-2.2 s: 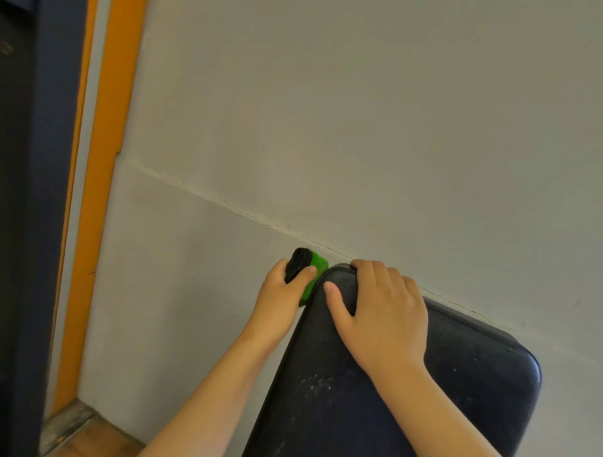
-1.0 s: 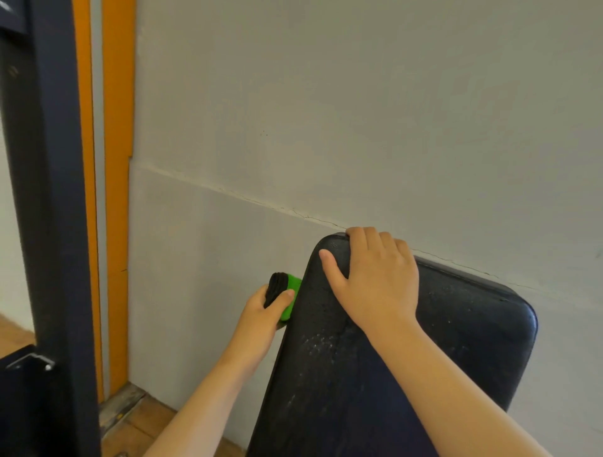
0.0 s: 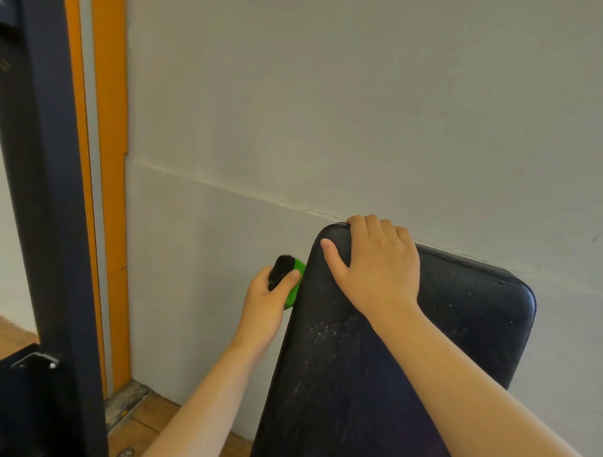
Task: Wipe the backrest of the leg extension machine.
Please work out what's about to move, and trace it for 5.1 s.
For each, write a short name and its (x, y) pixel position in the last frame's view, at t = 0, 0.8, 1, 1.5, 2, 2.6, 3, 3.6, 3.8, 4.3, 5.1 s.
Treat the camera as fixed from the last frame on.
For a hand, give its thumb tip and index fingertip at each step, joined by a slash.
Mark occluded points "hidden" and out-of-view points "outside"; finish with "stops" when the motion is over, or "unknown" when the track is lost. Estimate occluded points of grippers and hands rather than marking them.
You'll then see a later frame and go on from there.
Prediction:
green and black cleaning cloth: (287, 276) (280, 304) (293, 259) (277, 310) (280, 304) (275, 320) (273, 325) (260, 365) (273, 323) (247, 417) (248, 412)
left hand: (297, 270)/(300, 269) (289, 297)/(293, 293) (300, 255)/(305, 252) (284, 304)/(290, 299) (290, 298)/(292, 295) (285, 313)/(289, 309) (283, 321)/(290, 321) (272, 357)/(277, 359) (284, 317)/(288, 319) (260, 411)/(264, 410) (261, 406)/(266, 403)
right hand: (327, 234)/(355, 237) (325, 235)/(353, 236) (326, 235)/(353, 236) (326, 234)/(354, 235) (329, 236)/(356, 237) (335, 288)/(357, 238) (328, 415)/(319, 377) (333, 399)/(321, 372) stops

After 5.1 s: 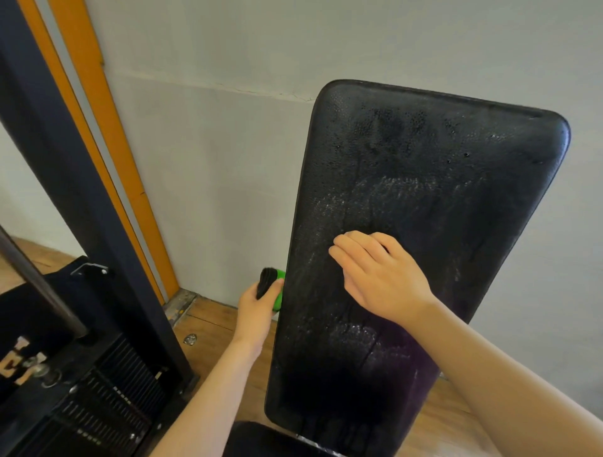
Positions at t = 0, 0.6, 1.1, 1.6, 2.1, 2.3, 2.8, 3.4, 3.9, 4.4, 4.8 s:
green and black cleaning cloth: (271, 285) (273, 263) (271, 276) (270, 300) (277, 258) (274, 281) (268, 298) (262, 345) (267, 308) (268, 315) (273, 284)
left hand: (282, 280)/(287, 279) (282, 259)/(283, 255) (280, 274)/(281, 269) (280, 297)/(280, 294) (287, 253)/(292, 256) (284, 277)/(287, 276) (275, 289)/(280, 290) (270, 340)/(272, 338) (276, 303)/(282, 303) (276, 308)/(282, 307) (281, 279)/(285, 275)

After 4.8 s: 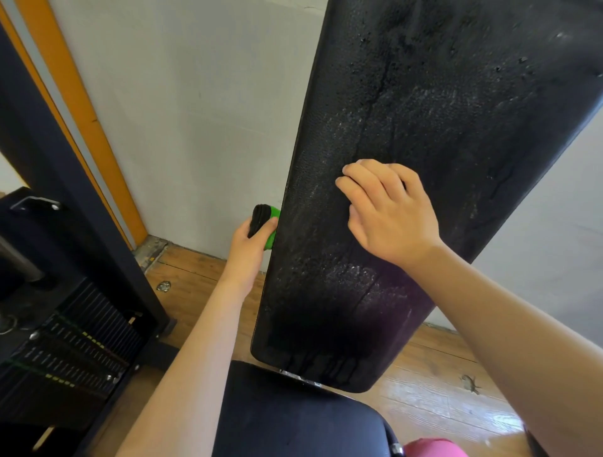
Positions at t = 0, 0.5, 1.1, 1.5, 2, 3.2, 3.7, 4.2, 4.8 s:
green and black cleaning cloth: (265, 223) (250, 297) (246, 319) (248, 300) (243, 329) (247, 304) (253, 263) (273, 343) (286, 390)
left hand: (274, 218)/(277, 214) (260, 293)/(261, 287) (253, 314)/(257, 314) (256, 299)/(255, 295) (250, 327)/(248, 323) (255, 304)/(254, 301) (263, 259)/(257, 250) (281, 341)/(276, 333) (292, 385)/(275, 389)
right hand: (352, 194)/(342, 171) (352, 194)/(341, 170) (352, 194)/(343, 170) (351, 194)/(342, 170) (351, 195)/(342, 170) (351, 195)/(342, 169) (352, 210)/(344, 176) (396, 296)/(390, 257) (389, 374)/(369, 341)

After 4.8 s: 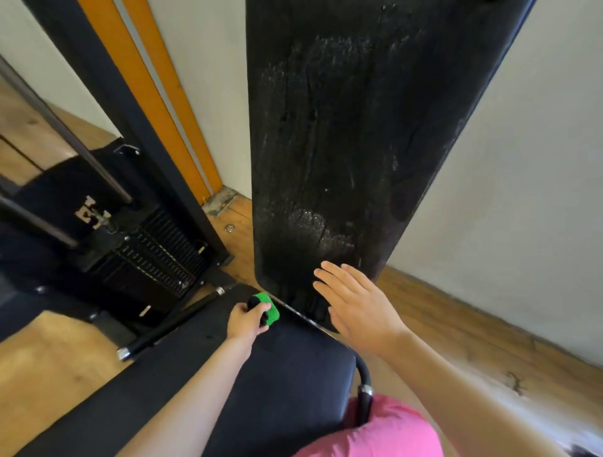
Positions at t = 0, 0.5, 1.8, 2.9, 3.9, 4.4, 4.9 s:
green and black cleaning cloth: (264, 308) (246, 297) (255, 289) (327, 336) (306, 261) (394, 240) outside
left hand: (267, 305)/(257, 306) (250, 295)/(243, 293) (258, 292)/(256, 287) (330, 336)/(320, 334) (318, 271)/(316, 243) (408, 237)/(403, 235) outside
right hand: (335, 312)/(322, 281) (309, 297)/(292, 272) (321, 304)/(301, 276) (342, 300)/(318, 276) (312, 277)/(339, 245) (412, 248)/(406, 243) outside

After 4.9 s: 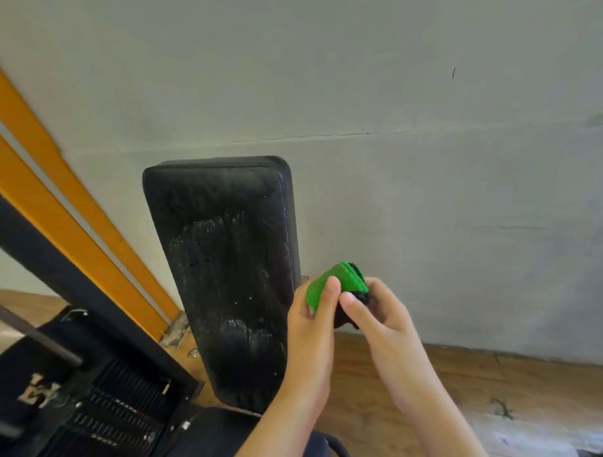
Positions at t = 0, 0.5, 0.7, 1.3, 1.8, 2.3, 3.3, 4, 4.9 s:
green and black cleaning cloth: (339, 293) (301, 288) (270, 262) (278, 174) (266, 216) (261, 170) (241, 178) (226, 167) (172, 190)
left hand: (336, 278)/(340, 272) (253, 254)/(252, 238) (220, 226)/(223, 205) (167, 152)/(176, 169) (167, 154)/(180, 164) (164, 153)/(178, 162) (159, 155)/(178, 162) (161, 155)/(176, 163) (143, 155)/(172, 172)
right hand: (345, 297)/(335, 284) (300, 271)/(294, 262) (265, 247)/(268, 242) (267, 166)/(279, 148) (258, 215)/(263, 197) (251, 165)/(258, 144) (228, 172)/(241, 160) (213, 162)/(227, 151) (165, 196)/(169, 176)

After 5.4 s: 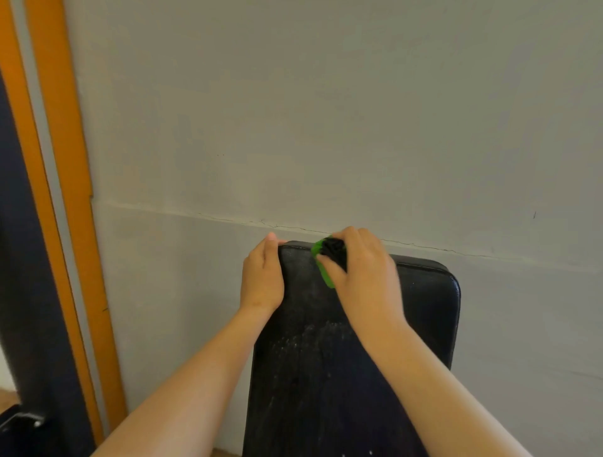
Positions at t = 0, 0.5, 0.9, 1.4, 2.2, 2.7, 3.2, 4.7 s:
green and black cleaning cloth: (329, 259) (345, 263) (316, 273) (278, 266) (292, 261) (413, 282) (473, 320) (278, 272)
left hand: (266, 233)/(293, 245) (264, 237)/(289, 245) (262, 267)/(289, 270) (256, 272)/(285, 284) (254, 274)/(281, 289) (264, 272)/(287, 281) (288, 296)/(272, 276) (292, 272)/(276, 247)
right hand: (317, 255)/(333, 242) (332, 262)/(348, 247) (302, 270)/(313, 248) (266, 262)/(278, 246) (280, 258)/(295, 244) (401, 275)/(420, 265) (460, 305)/(479, 297) (397, 276)/(406, 262)

